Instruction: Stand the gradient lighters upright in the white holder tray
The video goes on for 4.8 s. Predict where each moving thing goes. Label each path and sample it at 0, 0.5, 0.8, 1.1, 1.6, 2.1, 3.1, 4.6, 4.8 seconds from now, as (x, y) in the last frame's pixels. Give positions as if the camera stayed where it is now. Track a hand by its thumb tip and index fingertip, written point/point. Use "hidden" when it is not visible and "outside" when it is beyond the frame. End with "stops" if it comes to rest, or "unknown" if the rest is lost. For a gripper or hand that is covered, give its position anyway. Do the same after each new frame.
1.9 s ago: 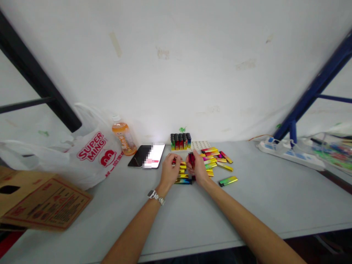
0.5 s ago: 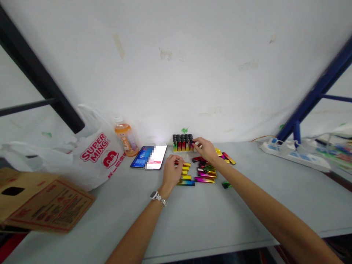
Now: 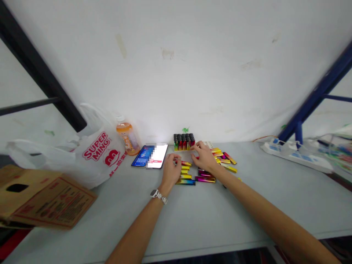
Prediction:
red-gold gradient lighter: (191, 161) (184, 162) (183, 159) (184, 159) (182, 161) (184, 165) (184, 165) (187, 162) (191, 161)
left hand: (178, 159)/(180, 159) (177, 159)/(179, 158) (179, 156)/(178, 155) (183, 154)/(184, 156) (188, 158)/(187, 163) (189, 165)/(188, 160) (189, 162)/(188, 161) (189, 160)/(190, 156) (192, 164)/(193, 159)
right hand: (192, 154)/(190, 149) (185, 164)/(188, 162) (184, 163)/(187, 161) (184, 162)/(187, 161) (192, 159)/(194, 162) (191, 160)/(191, 164) (192, 162)/(191, 166) (189, 159)/(188, 161) (195, 153)/(195, 156)

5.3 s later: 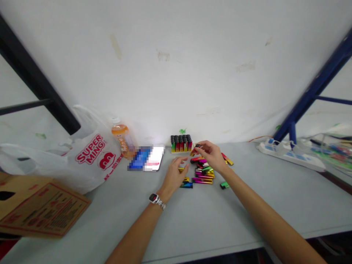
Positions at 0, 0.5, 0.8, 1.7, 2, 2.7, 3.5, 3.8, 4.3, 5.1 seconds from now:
red-gold gradient lighter: (195, 150) (194, 140) stops
red-gold gradient lighter: (196, 160) (196, 160) (196, 160) (196, 160) (196, 160) (191, 156) (182, 162) stops
left hand: (188, 165)/(189, 159) (194, 166)/(194, 166) (194, 165)/(194, 166) (189, 162)/(191, 162) (186, 162)/(188, 162) (187, 157)/(186, 152) (189, 160)/(182, 167) (187, 162)/(182, 170) stops
right hand: (196, 149)/(196, 146) (196, 138)/(194, 137) (195, 138)/(192, 136) (197, 145)/(192, 134) (202, 151)/(197, 147) (190, 160)/(188, 157) (193, 165)/(191, 163) (192, 166)/(190, 167) stops

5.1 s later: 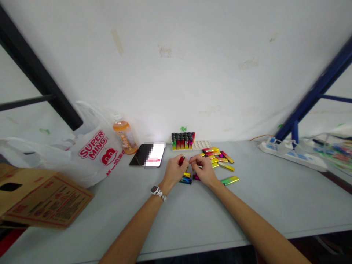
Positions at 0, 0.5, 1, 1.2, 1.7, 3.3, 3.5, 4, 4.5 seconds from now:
red-gold gradient lighter: (181, 161) (182, 162) (187, 166) (189, 170) (202, 141) (194, 139) stops
magenta-gold gradient lighter: hidden hidden hidden (198, 156) (198, 156) (196, 157) (190, 154) (186, 156) (184, 162)
left hand: (186, 159)/(182, 166) (189, 160)/(183, 168) (184, 156)/(186, 169) (188, 155)/(192, 168) (190, 155)/(192, 160) (188, 161)/(189, 164) (187, 158)/(187, 159) (187, 155)/(189, 154) (181, 152)/(188, 162)
right hand: (192, 163)/(190, 165) (191, 164)/(189, 163) (187, 171)/(185, 165) (189, 177)/(188, 170) (202, 139)/(204, 137) (198, 160)/(195, 157) (193, 158)/(190, 155) (187, 158)/(188, 155) (186, 164)/(187, 156)

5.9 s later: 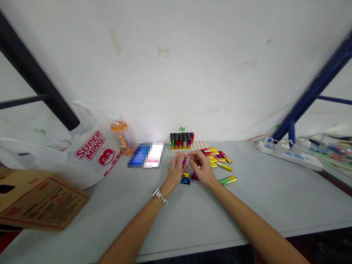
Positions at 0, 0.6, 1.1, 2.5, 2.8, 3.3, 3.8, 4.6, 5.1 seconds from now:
magenta-gold gradient lighter: (184, 162) (185, 162) (187, 162) (193, 142) stops
pile of gradient lighters: (208, 164) (208, 164) (208, 164) (208, 164) (208, 164) (210, 164) (215, 162) (209, 161) (204, 162)
left hand: (184, 155)/(187, 159) (182, 155)/(186, 151) (182, 153)/(188, 152) (185, 162)/(190, 159) (189, 163)/(193, 160) (206, 171)/(197, 159) (214, 170)/(205, 156) (221, 179)/(215, 157) (216, 177)/(212, 159)
right hand: (190, 161)/(188, 157) (187, 164)/(186, 156) (188, 162)/(189, 159) (195, 139)/(191, 136) (193, 143)/(193, 133) (207, 154)/(205, 150) (213, 147)/(207, 147) (212, 151)/(209, 149) (209, 150)/(208, 148)

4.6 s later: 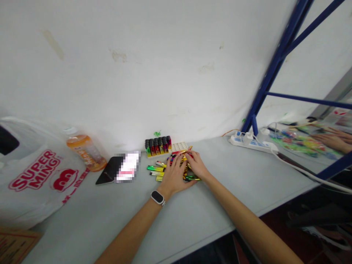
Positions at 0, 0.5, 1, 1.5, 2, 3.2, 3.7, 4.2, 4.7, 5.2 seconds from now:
magenta-gold gradient lighter: hidden hidden hidden (180, 160) (168, 158) (161, 168) (161, 170) (161, 169) (163, 170) (164, 170)
pile of gradient lighters: (175, 166) (174, 167) (169, 169) (168, 170) (164, 172) stops
left hand: (196, 180)/(189, 159) (192, 179)/(187, 162) (179, 173)/(178, 162) (161, 163)/(165, 162) (157, 165)/(160, 163) (159, 160)/(166, 172) (161, 160)/(164, 176) (166, 165)/(164, 175) (169, 164)/(166, 176) (169, 166)/(167, 175)

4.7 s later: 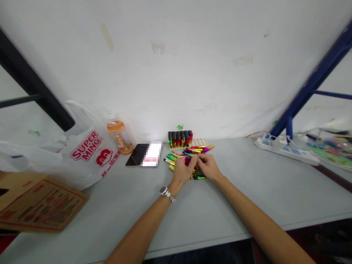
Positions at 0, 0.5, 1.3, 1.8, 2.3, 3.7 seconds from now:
magenta-gold gradient lighter: (188, 161) (188, 161) (188, 160) (195, 145) (193, 141) (192, 141)
left hand: (195, 156)/(190, 167) (194, 158)/(191, 167) (194, 157)/(194, 164) (179, 150)/(185, 152) (181, 151)/(185, 160) (184, 156)/(185, 160)
right hand: (193, 157)/(196, 166) (193, 157)/(196, 166) (188, 162)/(186, 157) (197, 141)/(198, 139) (195, 135)/(194, 136) (196, 147)/(194, 133)

